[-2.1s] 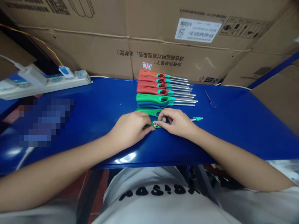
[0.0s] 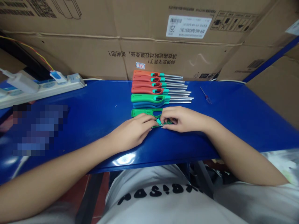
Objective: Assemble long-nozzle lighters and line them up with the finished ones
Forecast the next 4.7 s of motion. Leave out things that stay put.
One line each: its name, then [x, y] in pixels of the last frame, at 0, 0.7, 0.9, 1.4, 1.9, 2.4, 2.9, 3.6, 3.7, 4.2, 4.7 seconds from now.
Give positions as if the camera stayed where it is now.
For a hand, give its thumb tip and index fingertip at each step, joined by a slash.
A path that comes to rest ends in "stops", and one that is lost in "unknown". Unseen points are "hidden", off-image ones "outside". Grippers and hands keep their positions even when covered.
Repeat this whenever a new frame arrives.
right hand: [165, 126]/[164, 126] [170, 123]/[165, 124] [170, 121]/[165, 125] [169, 122]/[165, 126] [169, 122]/[166, 126] [170, 123]/[166, 127] [169, 124]/[166, 128] stops

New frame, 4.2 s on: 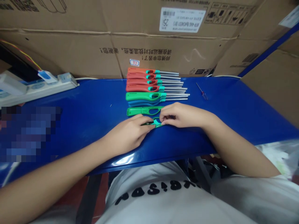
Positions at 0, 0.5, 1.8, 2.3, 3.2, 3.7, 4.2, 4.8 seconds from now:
green long-nozzle lighter body: [156, 124] [155, 124] [155, 125] [155, 125] [152, 126] [151, 121] [150, 112] [150, 108]
green lighter casing half: [144, 111] [144, 111] [150, 111] [149, 113] [150, 124] [150, 119] hidden hidden
left hand: [149, 130]/[157, 128] [148, 130]/[156, 128] [148, 124]/[151, 121] [146, 121]/[149, 110] [142, 131]/[145, 125] [142, 125]/[143, 120] [146, 118]/[144, 114] [144, 115]/[145, 101]
right hand: [163, 123]/[163, 126] [163, 123]/[163, 126] [161, 114]/[158, 114] [159, 111]/[156, 108] [158, 128]/[155, 121] [159, 123]/[157, 118] [161, 114]/[161, 111] [164, 107]/[165, 109]

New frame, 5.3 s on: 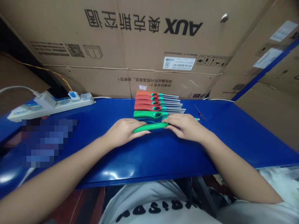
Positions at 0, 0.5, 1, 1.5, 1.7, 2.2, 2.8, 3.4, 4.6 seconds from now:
green long-nozzle lighter body: [152, 127] [155, 128] [153, 126] [154, 130] [152, 131] [151, 132] [151, 134] [157, 137] [158, 142]
small red-handled screwdriver: [200, 113] [200, 113] [200, 113] [200, 113] [200, 113] [200, 113] [200, 113] [197, 111] [119, 119]
teal nozzle collar: [197, 119] [184, 120] [173, 121] [165, 128] [163, 130] [162, 132] [163, 133] [173, 134] hidden
left hand: [148, 134]/[147, 126] [151, 134]/[152, 129] [148, 132]/[148, 128] [150, 135]/[152, 131] [151, 135]/[152, 134] [151, 135]/[150, 137] [151, 138]/[153, 137] [152, 141]/[155, 133] [152, 148]/[152, 143]
right hand: [166, 127]/[162, 124] [161, 130]/[161, 124] [172, 124]/[171, 122] [164, 131]/[163, 129] [164, 131]/[164, 131] [163, 132]/[165, 134] [162, 134]/[165, 136] [192, 114]/[198, 117] [129, 119]/[126, 118]

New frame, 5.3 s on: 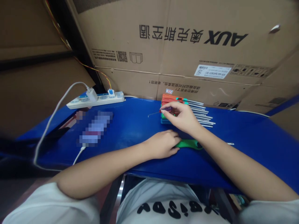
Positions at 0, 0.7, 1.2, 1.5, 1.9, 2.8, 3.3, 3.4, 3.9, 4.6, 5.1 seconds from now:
green long-nozzle lighter body: [189, 144] [194, 142] [194, 142] [194, 142] [194, 142] [194, 142] [194, 142] [194, 142] [192, 143] [183, 142] [183, 142]
small red-handled screwdriver: [162, 111] [202, 109] [198, 110] [197, 112] [196, 114] [197, 114] [199, 113] [200, 115] [197, 117] [192, 124] [191, 125]
tiny silver screw: [149, 116] [179, 126] [177, 124] [177, 126] [177, 128] [177, 128] [178, 129] [178, 131] [180, 137] hidden hidden
left hand: [178, 149]/[180, 144] [181, 128]/[178, 121] [181, 126]/[178, 126] [181, 128]/[179, 128] [181, 130]/[180, 130] [181, 130]/[179, 131] [182, 131]/[180, 131] [182, 133]/[180, 133] [184, 140]/[183, 137] [179, 147]/[182, 140] [179, 147]/[181, 141]
right hand: [162, 111]/[160, 111] [205, 98]/[200, 104] [203, 99]/[199, 106] [201, 101]/[198, 107] [199, 103]/[197, 111] [201, 105]/[196, 109] [197, 108]/[197, 108] [192, 112]/[197, 109] [190, 117]/[188, 104] [182, 125]/[178, 117] [183, 126]/[176, 117]

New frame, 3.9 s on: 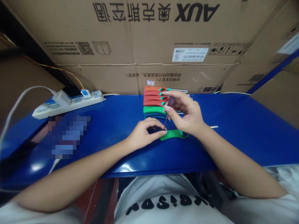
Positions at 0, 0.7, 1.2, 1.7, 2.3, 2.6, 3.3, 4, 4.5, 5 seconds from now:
green long-nozzle lighter body: [175, 134] [167, 135] [167, 135] [168, 135] [167, 135] [166, 136] [163, 134] stops
small red-handled screwdriver: [169, 108] [163, 117] [163, 118] [162, 118] [164, 121] [163, 123] [161, 124] [161, 123] [160, 120] [161, 125]
left hand: [167, 133]/[166, 130] [164, 140]/[166, 133] [164, 140]/[165, 135] [164, 140]/[164, 136] [164, 140]/[164, 135] [165, 141]/[167, 132] [160, 138]/[161, 133] stops
right hand: [165, 109]/[162, 95] [159, 119]/[154, 111] [161, 119]/[151, 111] [160, 117]/[153, 110] [161, 120]/[154, 115] [162, 119]/[152, 115] [160, 120]/[151, 114] [159, 118]/[151, 114] [160, 117]/[148, 111] [156, 120]/[152, 116]

